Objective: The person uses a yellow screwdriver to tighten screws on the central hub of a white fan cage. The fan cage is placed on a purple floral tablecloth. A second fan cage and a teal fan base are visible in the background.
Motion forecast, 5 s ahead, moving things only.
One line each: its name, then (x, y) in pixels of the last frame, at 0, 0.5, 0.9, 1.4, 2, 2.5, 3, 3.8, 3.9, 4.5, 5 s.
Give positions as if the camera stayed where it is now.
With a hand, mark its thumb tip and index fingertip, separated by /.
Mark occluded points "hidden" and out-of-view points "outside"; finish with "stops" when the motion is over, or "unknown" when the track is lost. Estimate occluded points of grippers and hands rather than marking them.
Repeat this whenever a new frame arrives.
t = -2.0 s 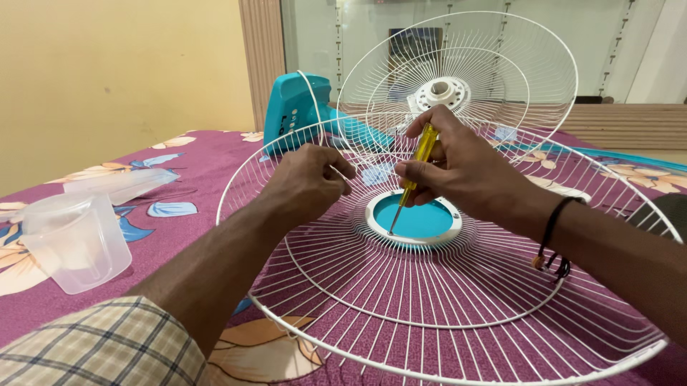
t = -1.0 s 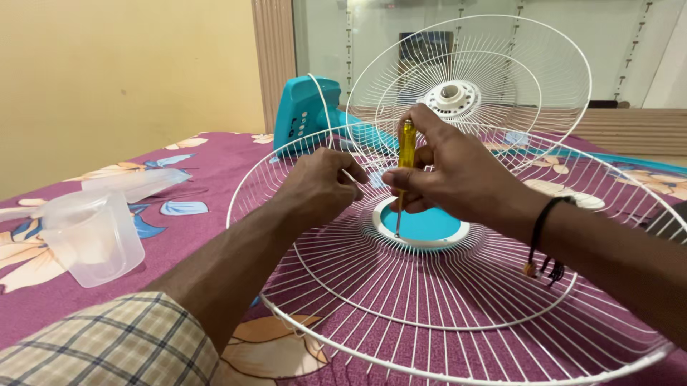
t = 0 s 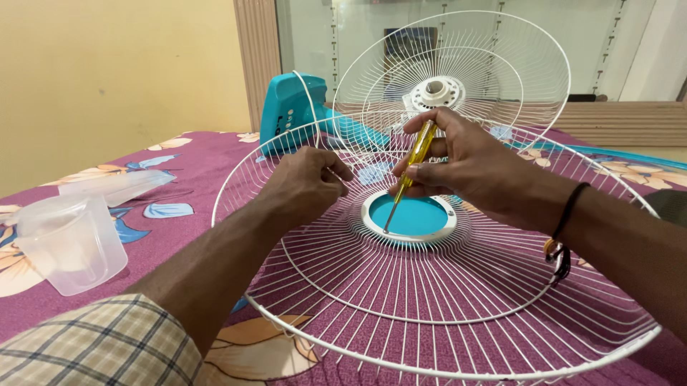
yellow screwdriver: (413, 167) (413, 166) (410, 166) (398, 167) (393, 165) (390, 168) (406, 167) (419, 160) (418, 162) (415, 167) (400, 170)
left hand: (337, 194)/(348, 181) (338, 193)/(347, 182) (335, 192)/(349, 182) (338, 192)/(348, 182) (334, 191)/(347, 179) (343, 186)/(350, 156) (362, 199)/(370, 162) (375, 242)/(353, 184) (366, 227)/(357, 178) (335, 219)/(343, 185) (354, 211)/(362, 180)
right hand: (409, 164)/(406, 135) (406, 165)/(401, 130) (401, 166)/(406, 137) (387, 173)/(392, 135) (385, 170)/(381, 137) (373, 173)/(383, 141) (385, 162)/(418, 137) (414, 156)/(407, 137) (414, 158)/(405, 137) (416, 162)/(406, 139) (403, 170)/(390, 162)

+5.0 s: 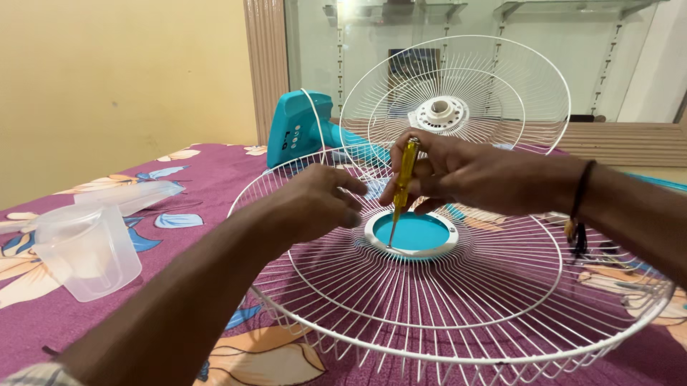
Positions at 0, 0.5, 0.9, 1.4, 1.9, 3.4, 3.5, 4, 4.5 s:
yellow screwdriver: (404, 186) (398, 186) (386, 190) (377, 187) (377, 187) (522, 179) (519, 181) (516, 159) (565, 121)
white fan cage with teal hub: (411, 233) (412, 233) (412, 233) (409, 233) (412, 233) (408, 229) (408, 231) (405, 201) (362, 151)
left hand: (360, 223)/(367, 194) (396, 220)/(393, 217) (385, 226)/(386, 219) (348, 246)/(353, 223) (351, 250)/(353, 228) (271, 175)/(256, 190) (265, 187)/(271, 213) (239, 167)/(265, 183) (197, 149)/(217, 156)
right hand: (407, 185)/(395, 178) (407, 182)/(392, 176) (385, 174)/(368, 170) (387, 168)/(387, 169) (359, 182)/(380, 167) (473, 178)/(476, 196) (473, 185)/(476, 199) (486, 162)/(477, 169) (544, 112)/(536, 128)

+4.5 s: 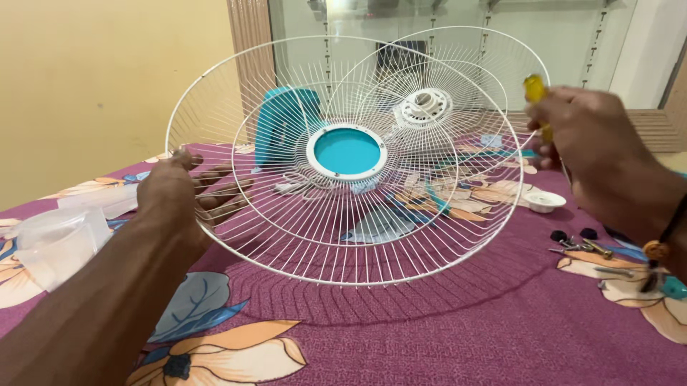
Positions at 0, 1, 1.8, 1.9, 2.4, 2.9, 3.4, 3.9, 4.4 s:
yellow screwdriver: (544, 120) (494, 219) (516, 241) (516, 241) (516, 241) (516, 241) (516, 241) hidden hidden
white fan cage with teal hub: (347, 152) (327, 153) (348, 157) (348, 157) (345, 165) (349, 157) (360, 155) (351, 170) (345, 177)
left hand: (176, 156)/(199, 162) (163, 166)/(186, 170) (184, 180)/(207, 181) (186, 175)/(206, 180) (172, 172)/(179, 185) (164, 174)/(181, 185) (201, 163)/(215, 181) (204, 193)/(203, 199) (168, 176)/(155, 164)
right hand: (530, 106)/(522, 122) (501, 229)/(517, 222) (490, 177)/(476, 197) (495, 177)/(480, 188) (499, 170)/(481, 180) (508, 171)/(488, 177) (503, 175)/(488, 186) (499, 175)/(485, 184) (498, 177)/(483, 190)

